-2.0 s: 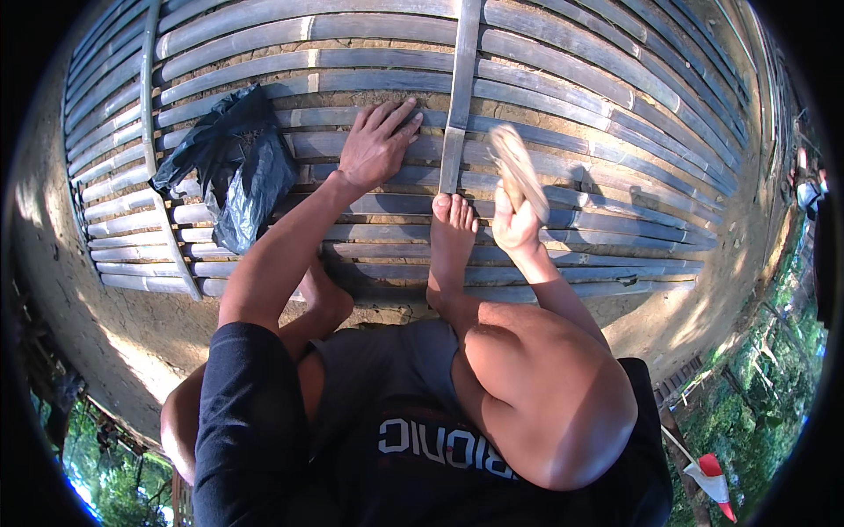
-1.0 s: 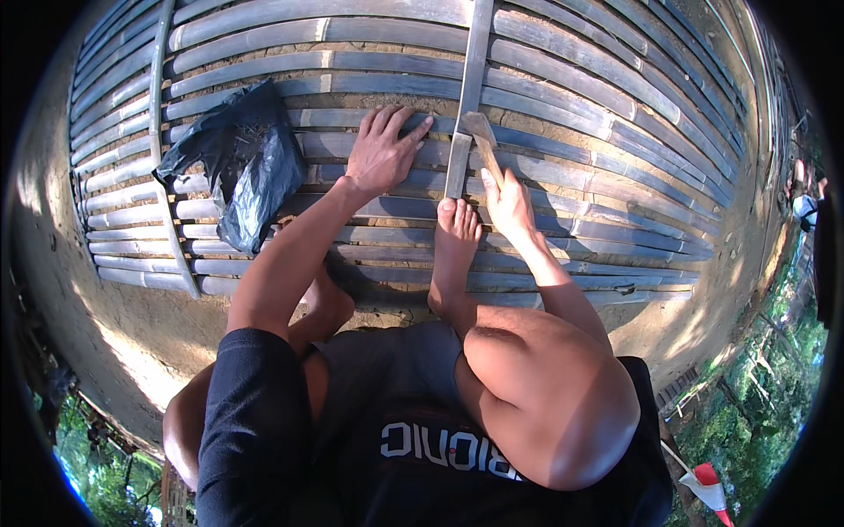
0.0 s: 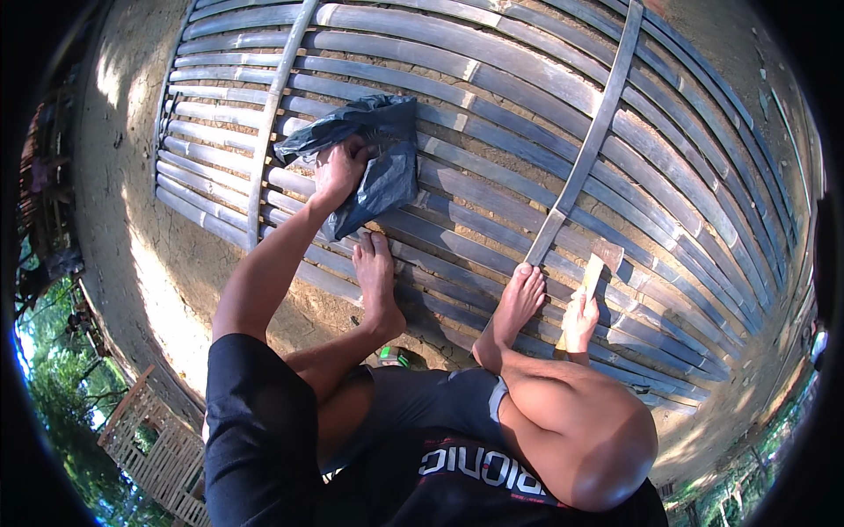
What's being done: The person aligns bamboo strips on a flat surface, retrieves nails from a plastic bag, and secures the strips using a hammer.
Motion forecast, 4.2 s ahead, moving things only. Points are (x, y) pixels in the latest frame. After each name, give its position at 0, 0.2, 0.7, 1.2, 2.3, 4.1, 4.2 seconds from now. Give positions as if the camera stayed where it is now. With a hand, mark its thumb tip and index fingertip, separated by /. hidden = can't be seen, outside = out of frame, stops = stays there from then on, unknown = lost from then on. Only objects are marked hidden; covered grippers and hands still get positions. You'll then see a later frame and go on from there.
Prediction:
wooden-handled hammer: (595, 271) (595, 264) (589, 263) (586, 281) (596, 293) (587, 301) (589, 301)
left hand: (365, 149)/(359, 148) (362, 147)/(358, 146) (366, 143)/(364, 139) (362, 139)/(356, 136) (364, 145)/(368, 138) (512, 167)/(513, 164) (512, 168)/(514, 166)
right hand: (567, 397)/(560, 401) (564, 403)/(558, 405) (562, 358)/(557, 357) (569, 306)/(580, 304) (578, 381)/(591, 367) (579, 317)/(599, 315) (581, 318)/(603, 314)

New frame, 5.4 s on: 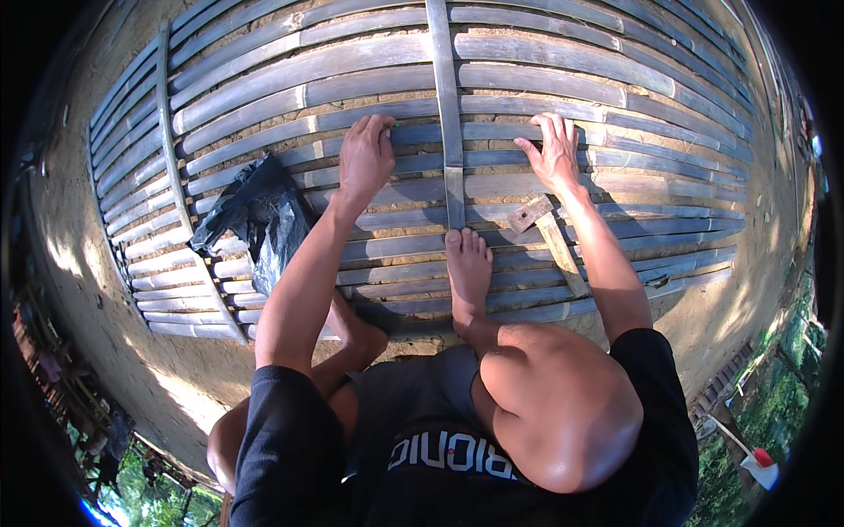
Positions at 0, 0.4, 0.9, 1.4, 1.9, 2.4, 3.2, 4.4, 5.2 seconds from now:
wooden-handled hammer: (547, 231) (547, 231) (547, 231) (547, 231) (547, 231) (547, 231) (547, 231) (545, 229) (512, 193)
small metal nail: hidden hidden hidden hidden (451, 200) (461, 204) (447, 130) stops
left hand: (385, 131)/(392, 120) (387, 132)/(393, 120) (385, 131)/(390, 122) (382, 128)/(385, 120) (460, 202)/(459, 199) (469, 204)/(469, 198) (450, 130)/(446, 126) stops
right hand: (517, 140)/(534, 119) (522, 131)/(533, 118) (518, 132)/(531, 119) (517, 132)/(530, 120) (524, 132)/(537, 117) (527, 130)/(538, 117) (518, 134)/(532, 122) (555, 248)/(580, 233) (511, 239)/(527, 229)

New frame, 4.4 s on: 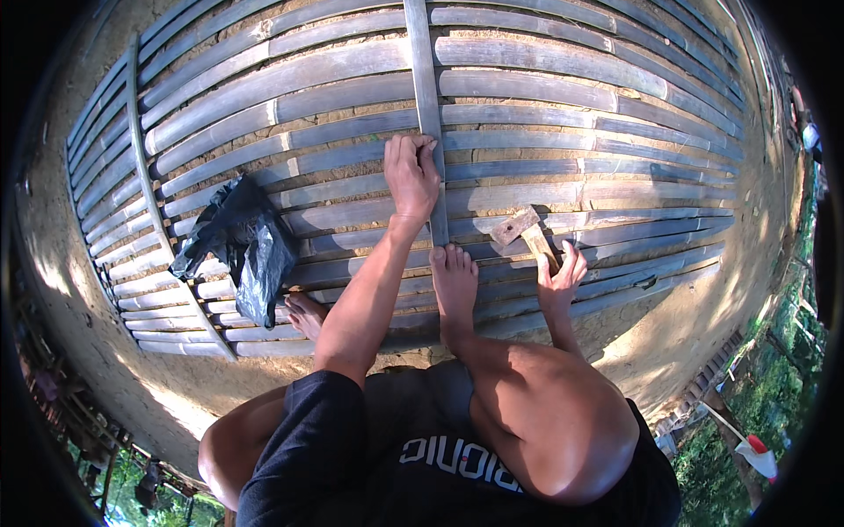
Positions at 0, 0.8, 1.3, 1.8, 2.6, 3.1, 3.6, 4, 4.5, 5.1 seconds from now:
wooden-handled hammer: (531, 237) (497, 202) (471, 168) (470, 167) (484, 171) (508, 159) (496, 168) (487, 172) (465, 169) (474, 173)
left hand: (427, 144)/(426, 143) (428, 145)/(428, 143) (428, 147)/(430, 143) (429, 148)/(431, 146) (430, 145)/(430, 145) (420, 145)/(418, 135) (399, 150)/(397, 129) stops
right hand: (542, 255)/(567, 240) (497, 250)/(513, 238) (484, 224)/(500, 207) (482, 221)/(500, 205) (486, 228)/(501, 213) (502, 209)/(518, 196) (489, 216)/(501, 210) (482, 221)/(498, 210) (473, 218)/(484, 210) (465, 226)/(478, 210)

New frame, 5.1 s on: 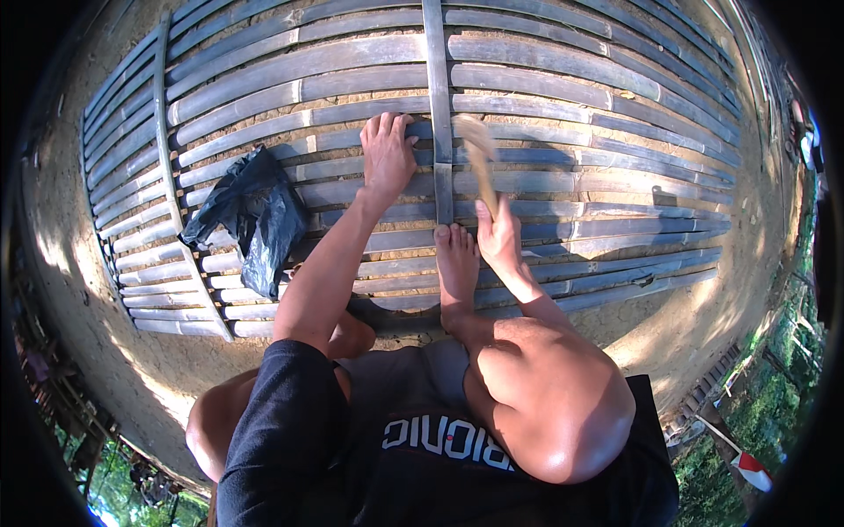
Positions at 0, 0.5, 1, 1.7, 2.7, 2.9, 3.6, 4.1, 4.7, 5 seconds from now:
wooden-handled hammer: (479, 161) (482, 143) (469, 152) (468, 141) (501, 152) (480, 141) (529, 164) (518, 177) (491, 168) (495, 160)
black plastic bag: (252, 215) (252, 215) (252, 215) (252, 215) (252, 215) (252, 215) (252, 215) (267, 217) (215, 201) (189, 64)
left hand: (411, 140)/(410, 122) (411, 140)/(411, 121) (412, 135)/(411, 118) (412, 139)/(412, 119) (388, 142)/(390, 125) (389, 142)/(391, 125) (346, 167)/(350, 146) (300, 254)/(244, 193) (201, 194)/(205, 167) (172, 56)/(190, 20)
right hand: (469, 211)/(482, 197) (472, 185)/(482, 173) (478, 193)/(488, 184) (485, 197)/(492, 183) (487, 194)/(497, 187) (485, 192)/(494, 188) (518, 201)/(524, 204) (539, 239)/(545, 245) (494, 210)/(502, 217) (496, 203)/(495, 219)

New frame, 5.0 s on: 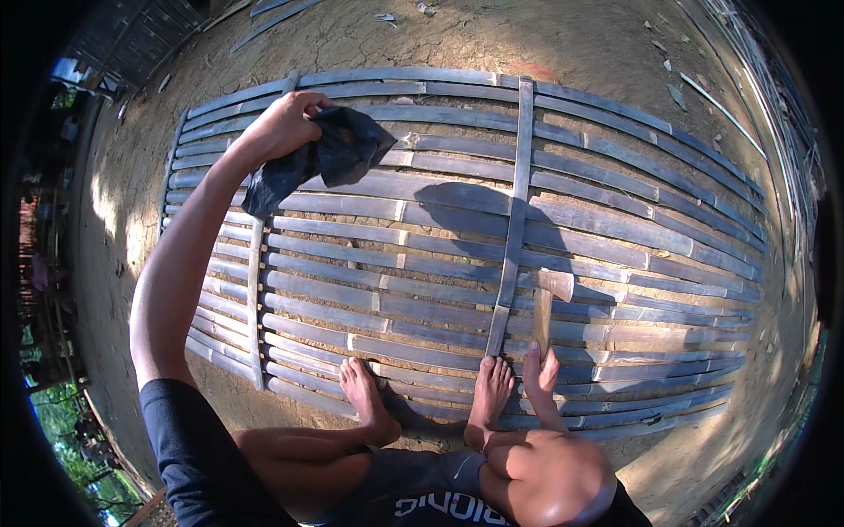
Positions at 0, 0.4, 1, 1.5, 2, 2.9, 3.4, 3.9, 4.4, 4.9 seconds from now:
wooden-handled hammer: (543, 308) (555, 302) (553, 279) (517, 286) (513, 287) (614, 344) stops
black plastic bag: (323, 152) (421, 40) hidden hidden hidden hidden hidden (386, 37) stops
left hand: (310, 135)/(330, 107) (405, 41)/(414, 7) (374, 370)/(382, 359) (359, 358)/(363, 346) (347, 354)/(349, 344) (359, 360)/(362, 347) (414, 347)/(417, 337) (392, 314)/(400, 303) (360, 243)/(366, 235) (372, 249)/(374, 241)
right hand: (536, 344)/(531, 356) (544, 336)/(537, 345) (543, 320)/(539, 329) (521, 324)/(517, 330) (516, 325)/(513, 331) (594, 375)/(610, 372) (543, 276)/(551, 258) (540, 268)/(549, 249) (537, 203)/(540, 198) (407, 36)/(406, 29)

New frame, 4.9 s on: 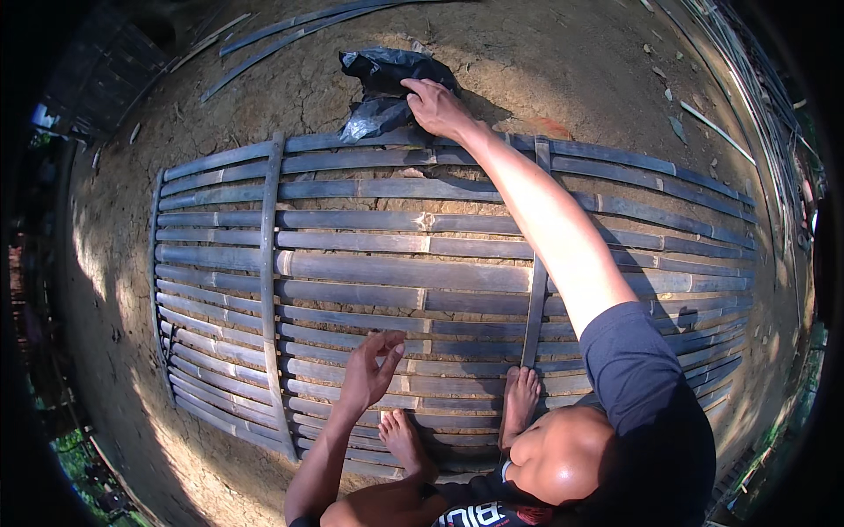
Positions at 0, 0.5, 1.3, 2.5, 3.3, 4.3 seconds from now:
wooden-handled hammer: (625, 381) (625, 381) (625, 381) (625, 381) (625, 381) (598, 378)
black plastic bag: (389, 90) (393, 109) (398, 105) (393, 149) stops
small metal nail: hidden hidden hidden (534, 240) (530, 374) (524, 326)
left hand: (402, 348)/(400, 335) (367, 360)/(367, 357) (374, 360)/(373, 351) (401, 352)/(400, 341) (525, 380)/(527, 372) (522, 326)/(520, 324)
right hand: (410, 93)/(407, 82) (426, 109)/(425, 111) (427, 97)/(435, 96) (537, 247)/(534, 234) (534, 372)/(537, 359) (583, 406)/(577, 403)

